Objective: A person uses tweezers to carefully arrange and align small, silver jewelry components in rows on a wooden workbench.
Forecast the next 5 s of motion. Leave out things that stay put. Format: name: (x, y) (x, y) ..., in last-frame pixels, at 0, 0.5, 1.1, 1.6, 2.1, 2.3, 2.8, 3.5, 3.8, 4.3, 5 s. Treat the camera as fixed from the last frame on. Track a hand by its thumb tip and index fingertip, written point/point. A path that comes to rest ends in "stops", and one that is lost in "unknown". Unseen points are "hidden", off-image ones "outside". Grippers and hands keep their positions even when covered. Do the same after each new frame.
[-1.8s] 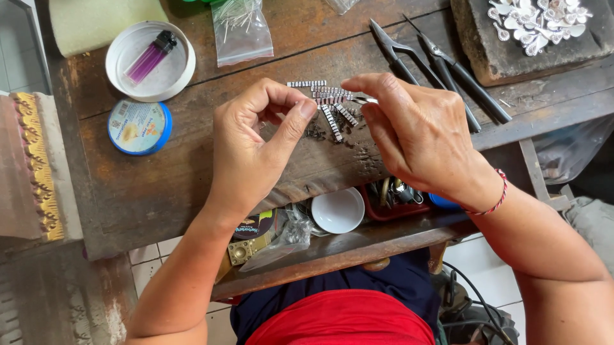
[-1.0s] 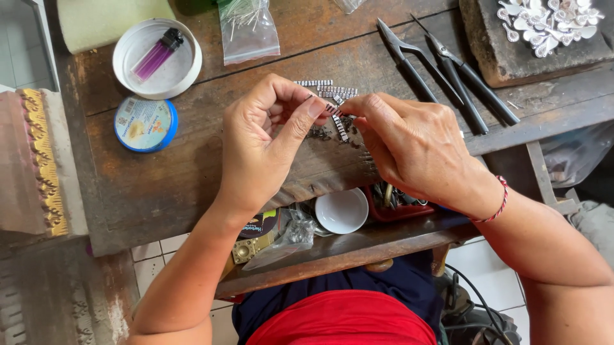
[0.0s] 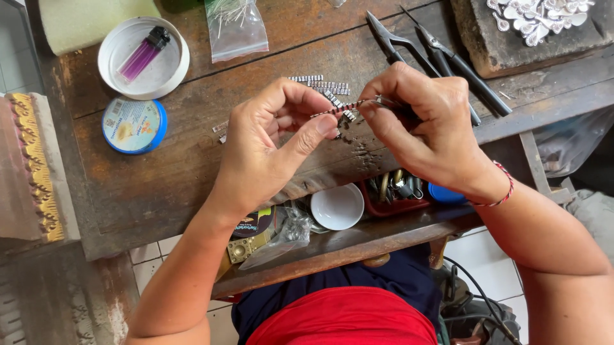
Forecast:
metal tweezers: (388, 103) (344, 98) (339, 113) (341, 116) (345, 110) (344, 108) (343, 111) (347, 115) (346, 111) (346, 118) (343, 113)
thin reddish strip with small silver components: (338, 109) (302, 100) (308, 107) (313, 113) (309, 106) (312, 107) (317, 113) (319, 114) (317, 112) (320, 117) (317, 110)
left hand: (336, 123)/(329, 112) (287, 93)/(278, 106) (306, 100)/(293, 113) (314, 108)/(301, 117) (304, 100)/(293, 108) (309, 102)/(297, 112) (311, 104)/(297, 116) (319, 106)/(309, 115) (316, 104)/(308, 112) (317, 105)/(312, 116) (310, 97)/(304, 112)
right hand: (374, 102)/(370, 114) (354, 104)/(331, 87) (346, 117)/(327, 103) (347, 123)/(333, 111) (349, 117)/(333, 102) (351, 116)/(335, 103) (350, 118)/(338, 118) (342, 121)/(345, 114) (343, 122)/(340, 106) (341, 126)/(341, 114) (338, 122)/(337, 109)

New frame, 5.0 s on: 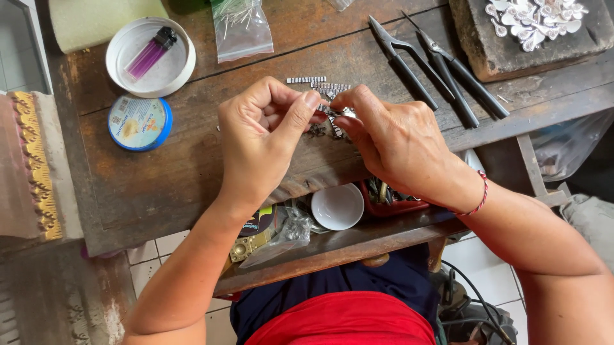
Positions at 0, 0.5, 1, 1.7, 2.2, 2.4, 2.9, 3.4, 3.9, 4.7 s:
metal tweezers: (346, 113) (347, 113) (343, 116) (343, 114) (369, 107) (356, 114) (356, 104) (352, 117) (368, 99) (329, 115)
thin reddish strip with small silver components: (322, 108) (323, 109) (326, 111) (329, 112) (323, 109) (329, 115) (325, 117) (322, 121) (321, 117) (312, 117)
left hand: (316, 96)/(310, 110) (319, 99)/(314, 114) (323, 101)/(315, 114) (325, 103)/(317, 115) (318, 99)/(314, 111) (328, 109)/(322, 121) (315, 121)/(307, 118) (309, 120)/(309, 123) (309, 115)/(309, 119) (301, 119)/(300, 128)
right hand: (342, 121)/(341, 109) (341, 122)/(342, 111) (343, 122)/(342, 111) (345, 122)/(342, 111) (340, 113)/(347, 93) (343, 112)/(343, 108) (342, 108)/(352, 107) (340, 122)/(346, 118) (348, 104)/(345, 102) (344, 117)/(323, 108)

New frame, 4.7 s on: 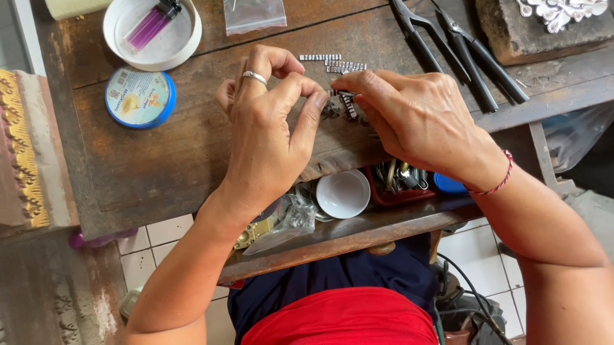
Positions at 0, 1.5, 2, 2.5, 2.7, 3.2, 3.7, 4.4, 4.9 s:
metal tweezers: (347, 93) (354, 98) (349, 97) (379, 83) (365, 98) (375, 86) (359, 88) (366, 93) (363, 95)
thin reddish strip with small silver components: (332, 93) (341, 98) (341, 96) (342, 91) (342, 99) (345, 98) (339, 93) (346, 92) (347, 97)
left hand: (320, 94)/(318, 105) (330, 97)/(327, 107) (333, 95)/(332, 103) (324, 89)/(317, 102) (332, 97)/(326, 110) (335, 91)/(329, 102) (323, 93)/(321, 105) (327, 91)/(329, 99) (337, 99)/(333, 102)
right hand: (363, 95)/(341, 85) (356, 108)/(346, 90) (357, 102)/(346, 92) (356, 96)/(362, 74) (349, 101)/(357, 91) (361, 91)/(360, 84) (358, 96)/(348, 75) (351, 103)/(354, 86) (362, 97)/(365, 98)

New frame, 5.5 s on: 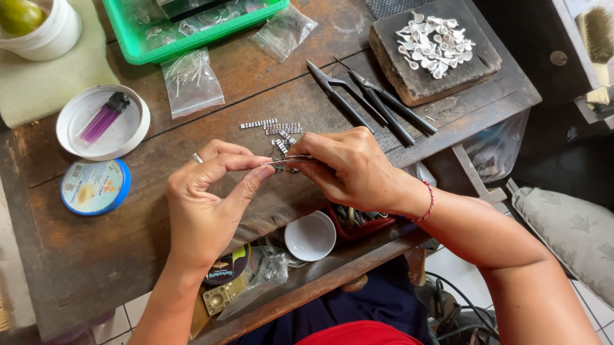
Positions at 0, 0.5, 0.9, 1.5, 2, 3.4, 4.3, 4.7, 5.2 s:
metal tweezers: (299, 158) (307, 156) (311, 154) (308, 171) (298, 189) (283, 159) (311, 155) (311, 150) (302, 153)
left hand: (270, 169)/(267, 164) (272, 171)/(265, 165) (277, 176)/(272, 169) (268, 164)/(269, 164) (265, 169)/(267, 167) (268, 168)/(260, 173) (272, 167)/(272, 171) (285, 170)/(253, 151) (254, 155)/(246, 154)
right hand: (297, 161)/(294, 159) (297, 158)/(297, 160) (300, 158)/(304, 162) (301, 159)/(308, 166) (284, 175)/(304, 175) (292, 163)/(270, 152) (291, 157)/(288, 162) (285, 157)/(285, 156) (284, 157)/(293, 156)

